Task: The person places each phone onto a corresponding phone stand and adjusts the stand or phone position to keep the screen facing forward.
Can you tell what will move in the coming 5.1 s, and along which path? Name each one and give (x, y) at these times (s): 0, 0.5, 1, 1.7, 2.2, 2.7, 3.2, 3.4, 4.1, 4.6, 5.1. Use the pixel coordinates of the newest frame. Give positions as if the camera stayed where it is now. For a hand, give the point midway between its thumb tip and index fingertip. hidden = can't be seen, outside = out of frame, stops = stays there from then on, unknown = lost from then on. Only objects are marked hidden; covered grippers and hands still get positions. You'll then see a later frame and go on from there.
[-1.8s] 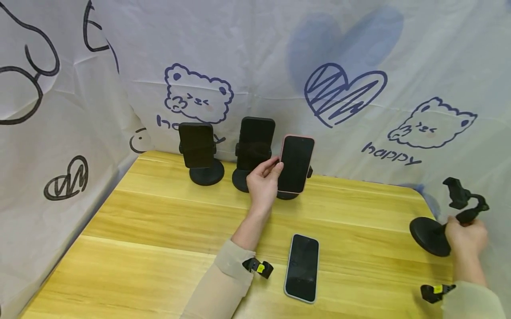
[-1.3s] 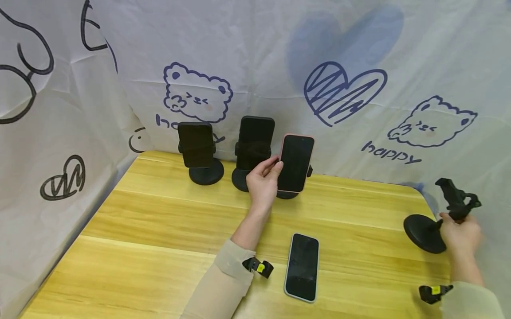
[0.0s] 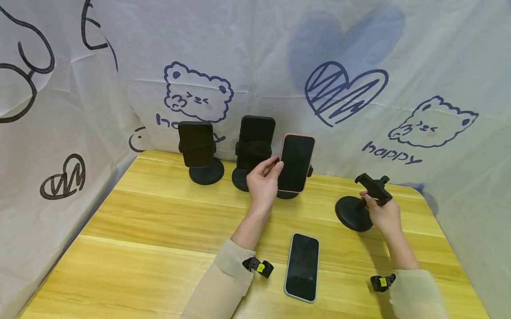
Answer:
black phone stand with round base: (363, 203) (337, 199) (334, 199) (336, 199) (337, 197) stops
left hand: (277, 159) (277, 160) (278, 158) (320, 174) (328, 182) stops
right hand: (356, 192) (331, 189) (328, 188) (335, 191) (334, 191) (362, 183) (353, 193) (352, 193) (322, 217) (300, 237) (297, 244)

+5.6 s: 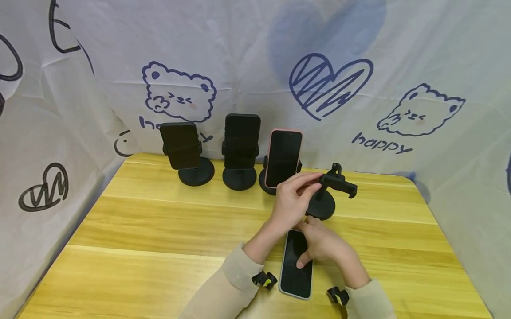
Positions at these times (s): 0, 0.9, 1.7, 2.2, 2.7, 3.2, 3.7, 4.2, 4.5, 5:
black phone stand with round base: (325, 191) (324, 192) (326, 192) (327, 192) (332, 183) stops
phone in light blue case: (297, 263) (302, 257) (327, 235) (337, 218) (339, 211) (342, 210) (343, 210) (344, 203) (344, 195) (343, 188)
left hand: (316, 179) (316, 179) (316, 179) (316, 180) (314, 176) (324, 193) (326, 207) (327, 202) (327, 194) (323, 187)
right hand: (290, 239) (298, 233) (323, 222) (337, 208) (341, 204) (342, 203) (342, 203) (346, 195) (343, 187) (336, 187)

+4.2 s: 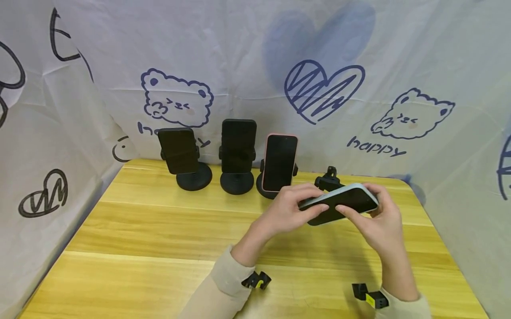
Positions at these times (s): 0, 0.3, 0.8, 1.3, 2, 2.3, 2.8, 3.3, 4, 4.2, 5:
black phone stand with round base: (327, 183) (327, 183) (327, 183) (327, 183) (319, 203) (318, 205) (316, 211) stops
phone in light blue case: (338, 204) (337, 196) (336, 189) (347, 177) (358, 169) (359, 169) (359, 169) (358, 169) (358, 169) (356, 170) (353, 173)
left hand: (322, 203) (322, 196) (319, 189) (305, 174) (316, 183) (315, 187) (316, 193) (318, 193) (316, 194) stops
right hand: (342, 197) (338, 189) (332, 189) (342, 179) (351, 172) (354, 172) (354, 171) (347, 172) (347, 172) (347, 172) (342, 174)

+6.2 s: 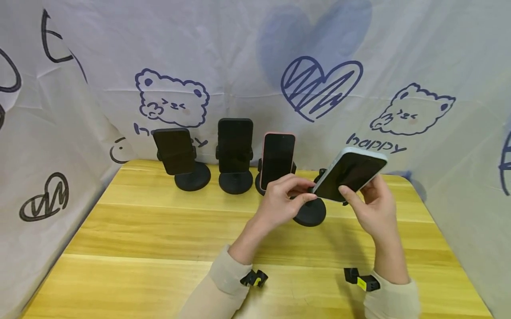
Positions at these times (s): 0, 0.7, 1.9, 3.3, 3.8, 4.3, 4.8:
phone in light blue case: (350, 175) (349, 175) (347, 178) (343, 181) stops

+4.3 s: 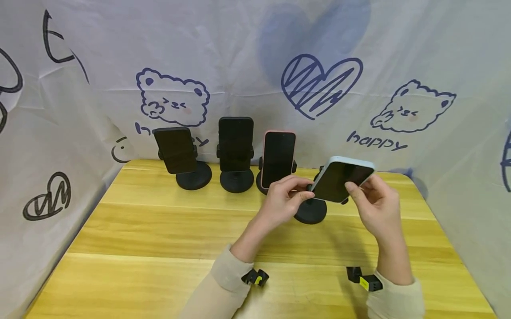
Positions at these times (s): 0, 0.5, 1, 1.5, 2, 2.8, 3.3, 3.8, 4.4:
phone in light blue case: (342, 180) (341, 178) (340, 174) (340, 176) (333, 181) (336, 183) (334, 182) (331, 184) (327, 184)
right hand: (341, 180) (344, 172) (342, 168) (342, 169) (336, 176) (338, 178) (334, 178) (331, 183) (326, 182)

